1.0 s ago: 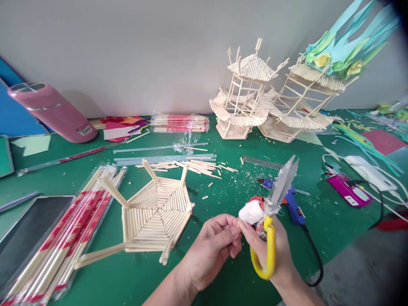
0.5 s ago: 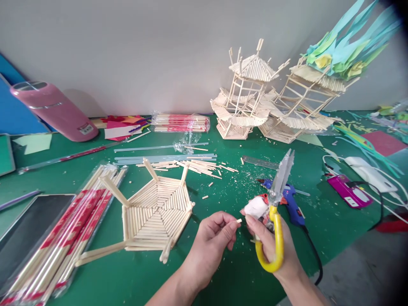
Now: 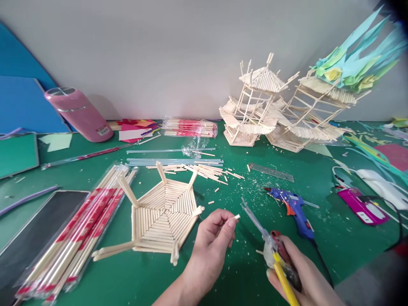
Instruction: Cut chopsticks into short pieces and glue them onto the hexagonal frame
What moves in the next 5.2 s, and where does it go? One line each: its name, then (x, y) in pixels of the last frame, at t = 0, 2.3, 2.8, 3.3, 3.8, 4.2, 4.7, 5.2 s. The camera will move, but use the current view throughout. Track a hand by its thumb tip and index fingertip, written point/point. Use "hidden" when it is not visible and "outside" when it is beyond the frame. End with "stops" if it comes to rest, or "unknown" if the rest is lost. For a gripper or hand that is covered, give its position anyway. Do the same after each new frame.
left hand: (237, 218)/(236, 228) (230, 232)/(239, 235) (228, 232)/(234, 235) (222, 226)/(227, 230) stops

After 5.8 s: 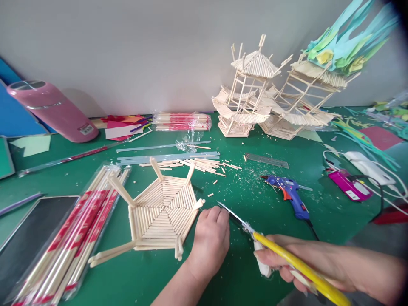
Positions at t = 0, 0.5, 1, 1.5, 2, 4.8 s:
scissors with red and yellow handles: (260, 239) (258, 237) (255, 238) (250, 232) (270, 207) (272, 214)
left hand: (224, 218)/(230, 223) (223, 219)/(229, 220) (223, 220)/(229, 223) (222, 223)/(231, 225) (227, 227)/(228, 237) (219, 240)/(220, 257)
right hand: (258, 250)/(261, 259) (255, 247)/(262, 264) (282, 279)/(269, 268) (272, 271)/(260, 261) (268, 215)/(273, 215) (223, 235)/(226, 244)

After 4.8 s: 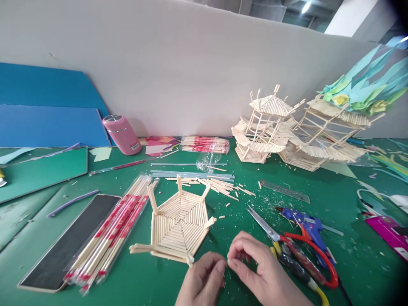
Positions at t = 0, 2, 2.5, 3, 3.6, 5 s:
tiny chopstick piece: hidden (242, 192) (242, 192) (244, 184) hidden (238, 258)
right hand: (231, 257)/(233, 267) (242, 195)/(242, 188) (242, 195)/(240, 189) (242, 187)/(241, 183) (252, 297)/(244, 281) (240, 261)/(237, 266)

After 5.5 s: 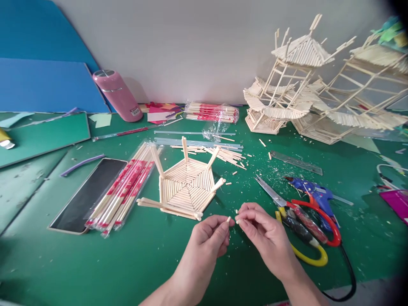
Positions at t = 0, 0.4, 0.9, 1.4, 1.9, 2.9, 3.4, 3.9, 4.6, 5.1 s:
short chopstick piece: (228, 220) (233, 224) (233, 222) (236, 222) (237, 222) (238, 222) (238, 222) (238, 221) (237, 221) (227, 220)
tiny chopstick piece: (237, 219) (236, 222) (236, 222) (238, 222) (239, 223) (240, 223) (240, 223) (240, 222) (239, 222) (245, 204)
left hand: (233, 220)/(237, 228) (240, 225)/(240, 235) (240, 223)/(242, 230) (242, 222)/(246, 233) (242, 222)/(247, 235) (240, 221)/(242, 241) (240, 221)/(242, 241) (241, 220)/(244, 237) (241, 221)/(248, 234) (231, 219)/(234, 231)
right hand: (241, 221)/(236, 224) (241, 227)/(234, 225) (241, 228)/(237, 227) (243, 225)/(241, 228) (243, 225)/(242, 228) (243, 223)/(243, 227) (244, 222)/(243, 226) (244, 222)/(245, 226) (243, 222)/(241, 227) (242, 203)/(238, 206)

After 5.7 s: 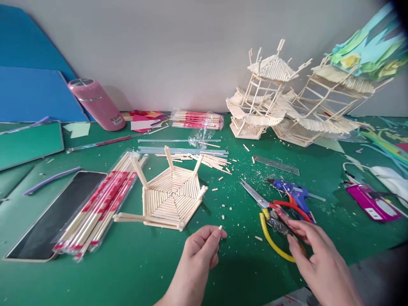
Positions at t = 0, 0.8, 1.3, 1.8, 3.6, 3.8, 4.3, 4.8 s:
scissors with red and yellow handles: (276, 214) (272, 245) (269, 264) (262, 268) hidden (259, 265) (259, 252) (259, 251)
short chopstick piece: (220, 228) (223, 235) (224, 233) (227, 237) (224, 237) (227, 239) (226, 230) (226, 229)
left hand: (225, 226)/(227, 239) (224, 235)/(228, 253) (226, 234)/(231, 244) (230, 242)/(235, 245) (227, 244)/(234, 256) (227, 242)/(232, 259) (227, 232)/(232, 249) (227, 231)/(230, 248)

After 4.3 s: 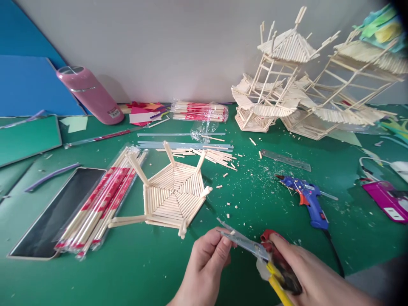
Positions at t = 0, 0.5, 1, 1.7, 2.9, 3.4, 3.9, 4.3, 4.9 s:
scissors with red and yellow handles: (269, 260) (268, 257) (270, 263) (265, 261) (265, 256) (266, 259) (260, 254) stops
short chopstick piece: (231, 233) (232, 231) (234, 234) (230, 233) (229, 228) (231, 232) (227, 226) stops
left hand: (233, 236)/(238, 252) (233, 234)/(236, 251) (234, 238)/(236, 251) (231, 235)/(232, 247) (228, 230)/(229, 244) (229, 233)/(229, 245) (226, 227)/(227, 240) (226, 222)/(226, 236) (227, 228)/(228, 242)
right hand: (285, 288)/(265, 264) (283, 284)/(269, 264) (286, 291)/(274, 273) (280, 298)/(267, 271) (278, 284)/(270, 270) (282, 294)/(264, 264) (278, 285)/(270, 280) (272, 282)/(261, 268) (276, 279)/(266, 268)

